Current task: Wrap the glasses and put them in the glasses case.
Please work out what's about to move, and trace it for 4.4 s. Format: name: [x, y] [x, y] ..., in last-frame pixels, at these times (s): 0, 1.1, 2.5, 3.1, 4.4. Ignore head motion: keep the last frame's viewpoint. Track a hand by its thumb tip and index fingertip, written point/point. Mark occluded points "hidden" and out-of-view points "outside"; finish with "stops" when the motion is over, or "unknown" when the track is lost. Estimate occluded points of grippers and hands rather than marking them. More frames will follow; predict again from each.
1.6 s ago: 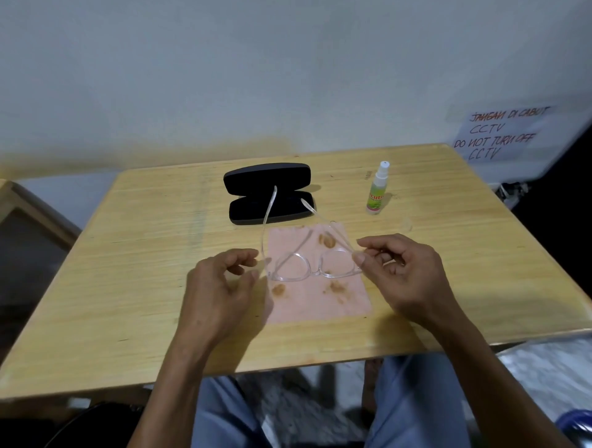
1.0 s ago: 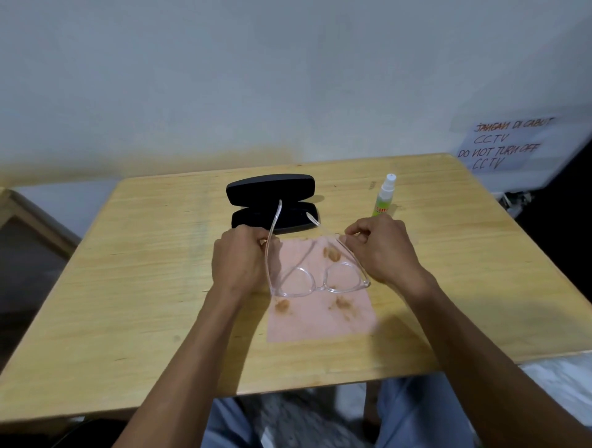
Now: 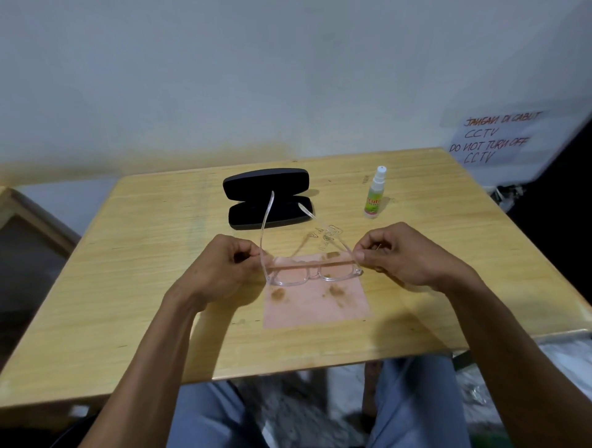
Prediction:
pink cleaning cloth: [314, 288] [315, 289] [312, 271] stops
left hand: [265, 259]/[266, 272] [281, 310]/[281, 310] [268, 270]/[266, 268] [284, 273]/[279, 274] [282, 274]/[284, 259]
right hand: [355, 255]/[353, 262] [357, 307]/[362, 307] [353, 259]/[350, 253] [339, 277]/[347, 269] [344, 273]/[344, 263]

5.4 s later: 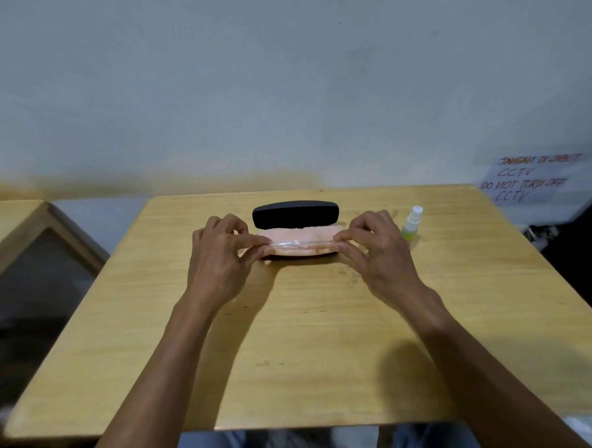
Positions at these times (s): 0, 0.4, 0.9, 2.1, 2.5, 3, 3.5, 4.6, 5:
black glasses case: [296, 222] [296, 222] [296, 222] [298, 239] [296, 241] stops
left hand: [269, 246]/[269, 238] [267, 243]/[269, 237] [271, 244]/[272, 238] [266, 228]/[265, 224] [272, 250]/[266, 228] [274, 253]/[266, 230] [277, 250]/[268, 228] [273, 262]/[264, 234] [276, 262]/[265, 232]
right hand: [336, 242]/[338, 238] [326, 246]/[329, 240] [325, 245]/[327, 235] [331, 231]/[330, 223] [327, 246]/[328, 228] [326, 249]/[327, 229] [326, 246]/[328, 228] [312, 245]/[312, 223] [312, 242]/[311, 221]

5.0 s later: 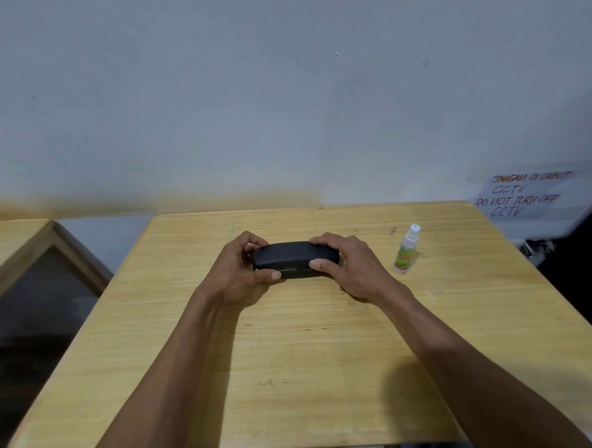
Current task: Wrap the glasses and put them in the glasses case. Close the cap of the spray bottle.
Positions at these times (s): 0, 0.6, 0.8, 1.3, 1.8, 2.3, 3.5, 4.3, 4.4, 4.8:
black glasses case: [295, 260] [295, 262] [294, 261] [292, 229] [288, 206] stops
small spray bottle with green label: [407, 249] [407, 249] [407, 249] [407, 249] [407, 249] [407, 249] [406, 248] [379, 278] [382, 286] [385, 304]
clear spray bottle cap: [437, 287] [437, 287] [437, 287] [437, 287] hidden hidden [437, 288] [431, 272] [424, 258] [406, 268]
left hand: [278, 280]/[268, 251] [278, 277]/[268, 250] [280, 277]/[267, 245] [277, 241]/[267, 218] [274, 218]/[266, 197] [275, 217]/[267, 198] [426, 259]/[404, 235] [398, 290]/[388, 267] [401, 299]/[394, 275] [406, 317]/[395, 294]
right hand: [314, 259]/[312, 239] [313, 275]/[314, 243] [318, 274]/[324, 245] [313, 237]/[321, 215] [307, 213]/[314, 195] [305, 217]/[314, 196] [435, 292]/[438, 278] [432, 277]/[434, 264] [427, 265]/[428, 251] [413, 277]/[410, 261]

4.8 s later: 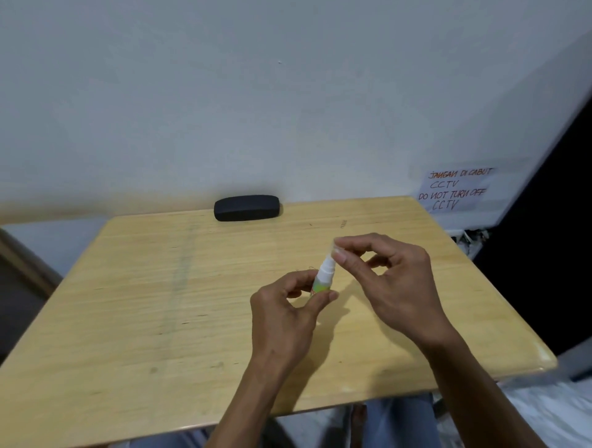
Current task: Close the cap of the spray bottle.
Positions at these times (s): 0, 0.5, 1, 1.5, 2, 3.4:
small spray bottle with green label: [322, 283] [324, 281] [321, 274] [330, 252] [313, 208] [303, 193]
clear spray bottle cap: [334, 248] [330, 256] [323, 249] [337, 227] [315, 188] [304, 178]
left hand: [337, 291]/[327, 271] [337, 288]/[329, 274] [332, 281]/[326, 269] [302, 264]/[279, 245] [274, 258]/[250, 240] [272, 256]/[249, 237]
right hand: [339, 255]/[338, 241] [334, 257]/[331, 246] [325, 266]/[323, 238] [331, 238]/[335, 218] [314, 195]/[313, 182] [309, 192]/[313, 169]

